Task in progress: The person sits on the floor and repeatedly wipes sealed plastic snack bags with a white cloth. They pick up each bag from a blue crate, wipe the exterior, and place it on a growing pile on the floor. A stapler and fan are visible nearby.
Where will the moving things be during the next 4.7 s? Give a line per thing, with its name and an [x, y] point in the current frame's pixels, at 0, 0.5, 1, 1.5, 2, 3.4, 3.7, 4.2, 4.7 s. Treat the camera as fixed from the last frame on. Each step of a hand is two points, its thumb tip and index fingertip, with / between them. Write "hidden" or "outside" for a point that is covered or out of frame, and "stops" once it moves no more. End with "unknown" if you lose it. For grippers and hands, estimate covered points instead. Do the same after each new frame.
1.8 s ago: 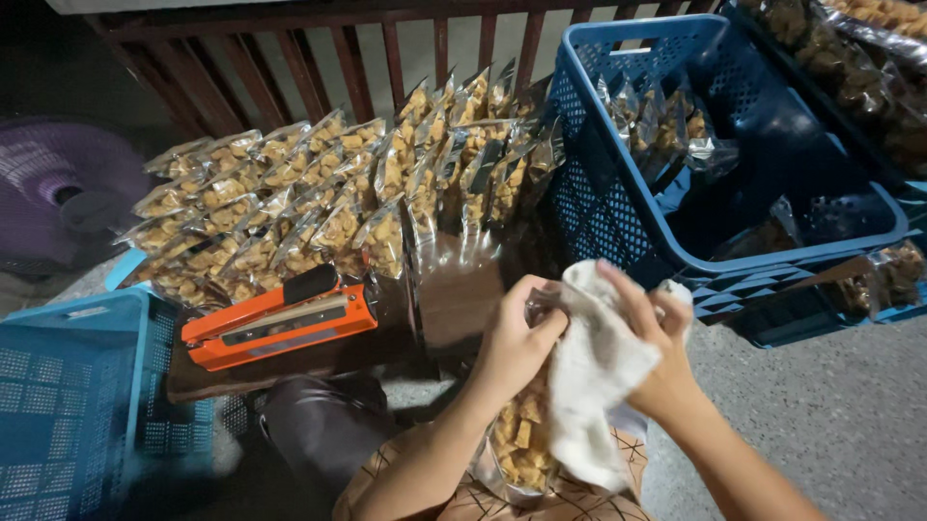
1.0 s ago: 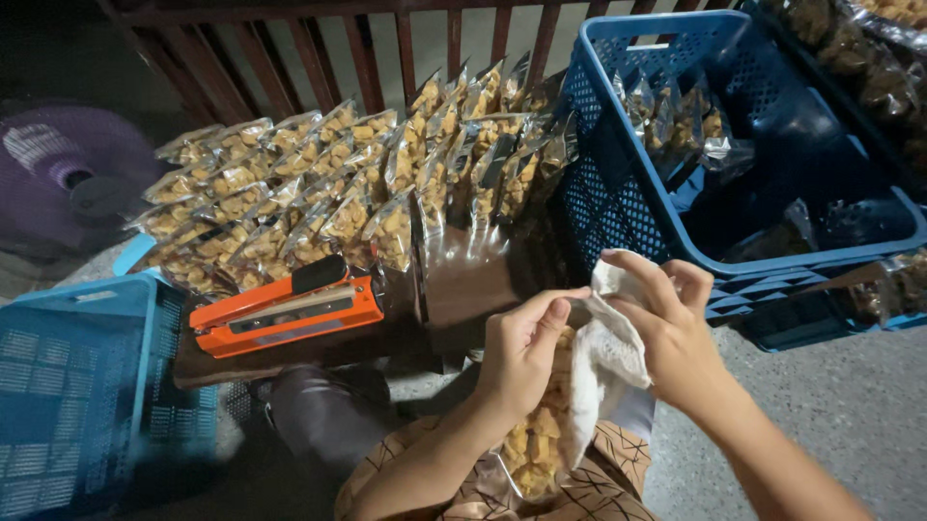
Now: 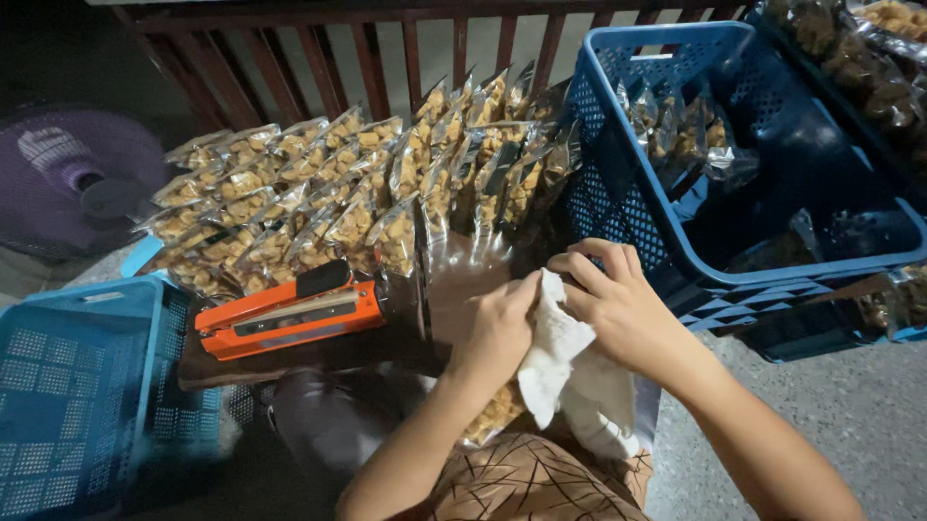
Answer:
white cloth: [565, 362] [599, 337] [585, 312] [538, 295] [532, 308] [518, 334] [565, 277] [517, 315] [813, 202]
clear snack bag: [500, 398] [531, 333] [528, 315] [501, 296] [491, 281] [486, 261] [534, 279] [463, 232] [438, 227]
left hand: [530, 301]/[549, 270] [486, 235]/[504, 245] [550, 302]/[514, 258] [502, 349]/[509, 260] [497, 346]/[500, 270] [451, 254]/[479, 240] [545, 290]/[534, 261] [454, 228]/[445, 216] [445, 238]/[418, 213]
right hand: [565, 314]/[552, 284] [589, 289]/[585, 274] [573, 310]/[563, 288] [513, 282]/[531, 214] [489, 328]/[539, 241] [516, 381]/[506, 329] [535, 289]/[561, 243] [518, 297]/[517, 276] outside

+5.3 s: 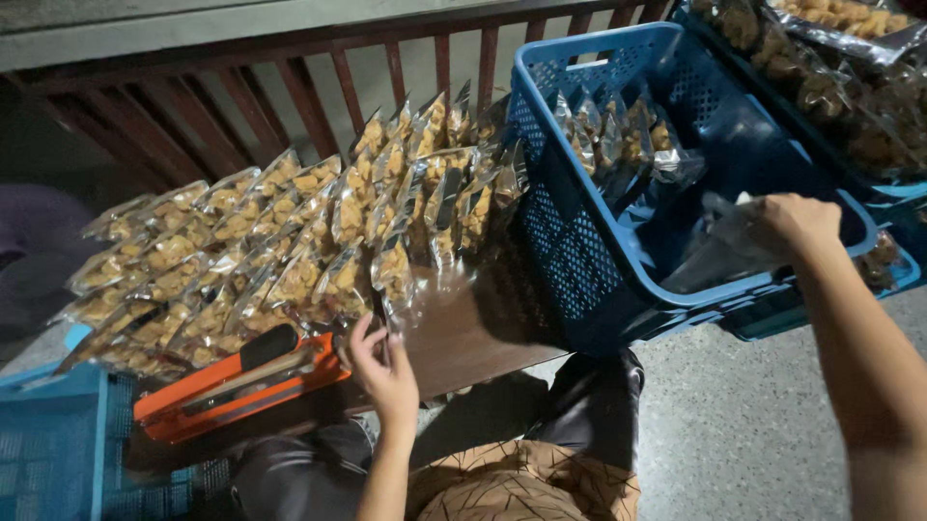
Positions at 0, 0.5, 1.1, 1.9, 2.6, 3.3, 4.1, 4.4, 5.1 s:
white cloth: [731, 239] [683, 276] [651, 325] [562, 347] [549, 386] [539, 426] [535, 403] [551, 402] [573, 363]
clear snack bag: [717, 258] [582, 290] [458, 481] outside outside outside outside outside [416, 510]
left hand: [395, 336]/[367, 313] [574, 280]/[567, 216] [439, 354]/[465, 349] [364, 381]/[398, 369] [438, 380]/[437, 374] [451, 386]/[448, 370] [438, 381]/[455, 362] [452, 380]/[465, 358] [440, 350]/[445, 351]
right hand: [757, 219]/[769, 208] [704, 258]/[712, 237] [696, 309]/[651, 288] [562, 330]/[550, 323] [522, 365]/[524, 346] [488, 397]/[486, 354] [494, 393]/[487, 300] [511, 366]/[504, 286] [529, 381]/[513, 311]

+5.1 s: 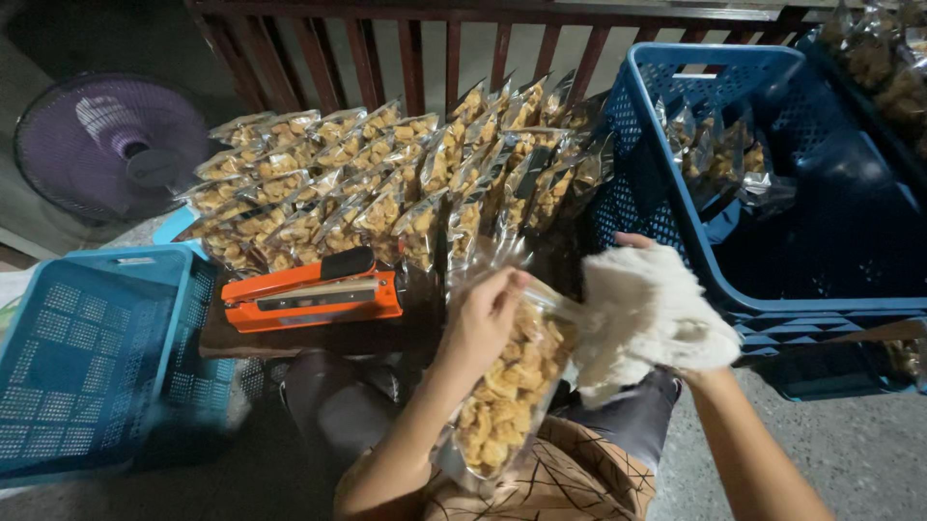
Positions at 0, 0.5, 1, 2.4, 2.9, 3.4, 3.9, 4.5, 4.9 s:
white cloth: [649, 318] [614, 330] [598, 373] [574, 373] [556, 323] [594, 380] [836, 230] [734, 221] [749, 239]
clear snack bag: [507, 384] [498, 382] [531, 336] [498, 275] [511, 288] [522, 237] [503, 226] stops
left hand: [529, 280]/[528, 287] [524, 265]/[514, 285] [492, 232]/[513, 244] [461, 266]/[455, 250] [524, 317]/[501, 266] [517, 264]/[506, 224] [489, 244]/[476, 209] [449, 292]/[447, 274] [461, 297]/[466, 286]
right hand: [601, 328]/[601, 262] [566, 324]/[567, 262] [545, 356]/[553, 307] [534, 365]/[537, 325] [538, 298]/[545, 269] [585, 369]/[583, 355] [816, 168]/[827, 175] [761, 183]/[773, 179] [786, 213]/[834, 214]

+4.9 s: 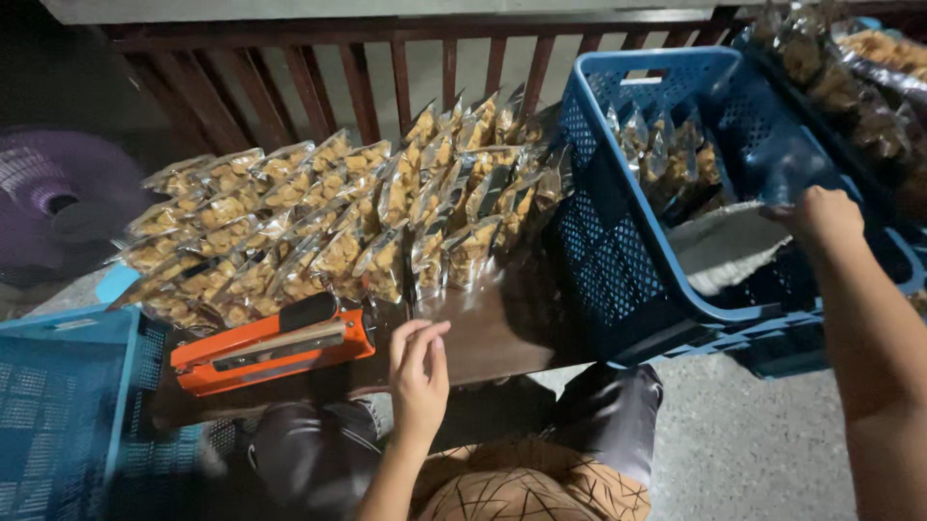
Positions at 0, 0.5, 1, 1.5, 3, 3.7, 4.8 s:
white cloth: [727, 243] [733, 255] [819, 219] [639, 416] [696, 374] [633, 372] [665, 385]
clear snack bag: [748, 212] [750, 218] [768, 170] [558, 482] [534, 512] [552, 510] [534, 512]
left hand: [437, 340]/[442, 328] [427, 357]/[433, 345] [529, 279]/[533, 246] [553, 345]/[557, 351] [556, 363]/[534, 369] [559, 369]/[556, 367] [550, 349]/[566, 342]
right hand: [761, 215]/[807, 213] [768, 203]/[777, 201] [906, 188]/[913, 196] [667, 375]/[643, 358] [654, 331]/[649, 294] [576, 346]/[570, 313] [631, 330]/[630, 303]

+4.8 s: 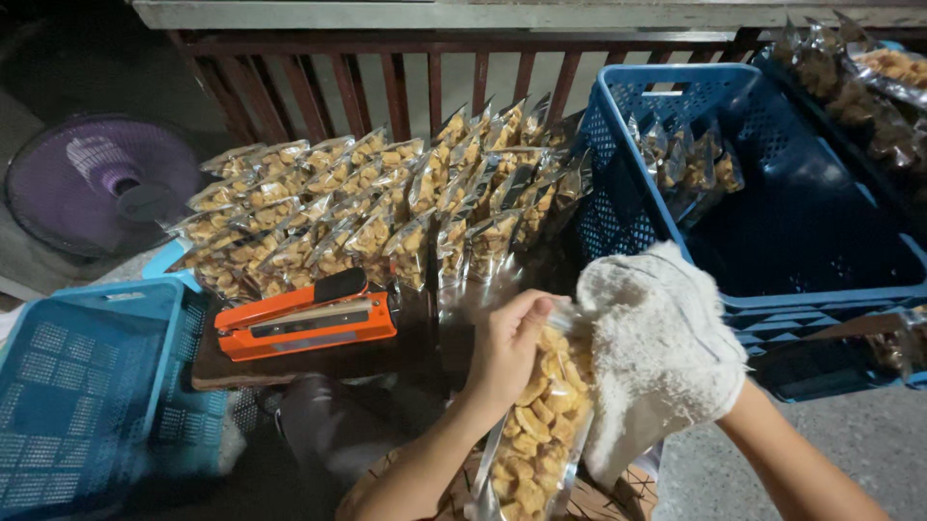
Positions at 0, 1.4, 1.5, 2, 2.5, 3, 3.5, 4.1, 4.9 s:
white cloth: [659, 347] [613, 379] [601, 358] [611, 346] [598, 375] [611, 340] [583, 360] [563, 305] [727, 207]
clear snack bag: [539, 420] [578, 325] [579, 310] [577, 291] [547, 275] [586, 294] [545, 268] [533, 234] hidden
left hand: [556, 298]/[570, 298] [561, 273]/[540, 256] [584, 289]/[569, 260] [592, 321]/[575, 270] [515, 257]/[516, 244] [587, 309]/[573, 268] [543, 236]/[539, 222] [534, 253]/[519, 219] [677, 158]/[680, 158]
right hand: [629, 299]/[628, 276] [547, 351]/[571, 301] [541, 351]/[568, 296] [543, 346]/[581, 279] [561, 338]/[593, 278] [563, 305]/[571, 263] [562, 311]/[554, 290] [572, 296]/[558, 277] [785, 143]/[797, 142]

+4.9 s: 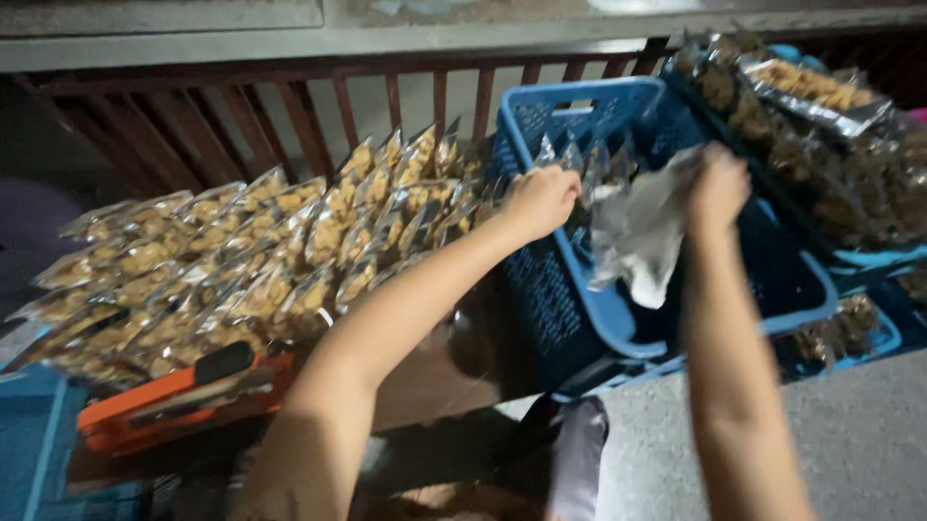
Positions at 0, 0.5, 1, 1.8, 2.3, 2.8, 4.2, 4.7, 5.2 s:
white cloth: [640, 229] [622, 207] [633, 186] [506, 422] [494, 458] [485, 423] [520, 473] [492, 509] [463, 467]
clear snack bag: [547, 159] [554, 156] [581, 194] [450, 436] [431, 482] [443, 505] outside [418, 519] [403, 466]
left hand: [573, 191]/[577, 191] [576, 190]/[582, 186] [610, 160]/[610, 152] [456, 337]/[456, 349] [435, 377]/[442, 375] [427, 406]/[446, 388] [410, 423]/[452, 404] [422, 412]/[434, 400] [383, 358]/[398, 376]
right hand: [687, 161]/[699, 160] [652, 174]/[645, 148] [630, 176]/[635, 120] [511, 360]/[510, 347] [533, 420]/[516, 383] [477, 417]/[467, 383] [525, 433]/[483, 401] [483, 455]/[472, 410] [479, 412]/[469, 375]

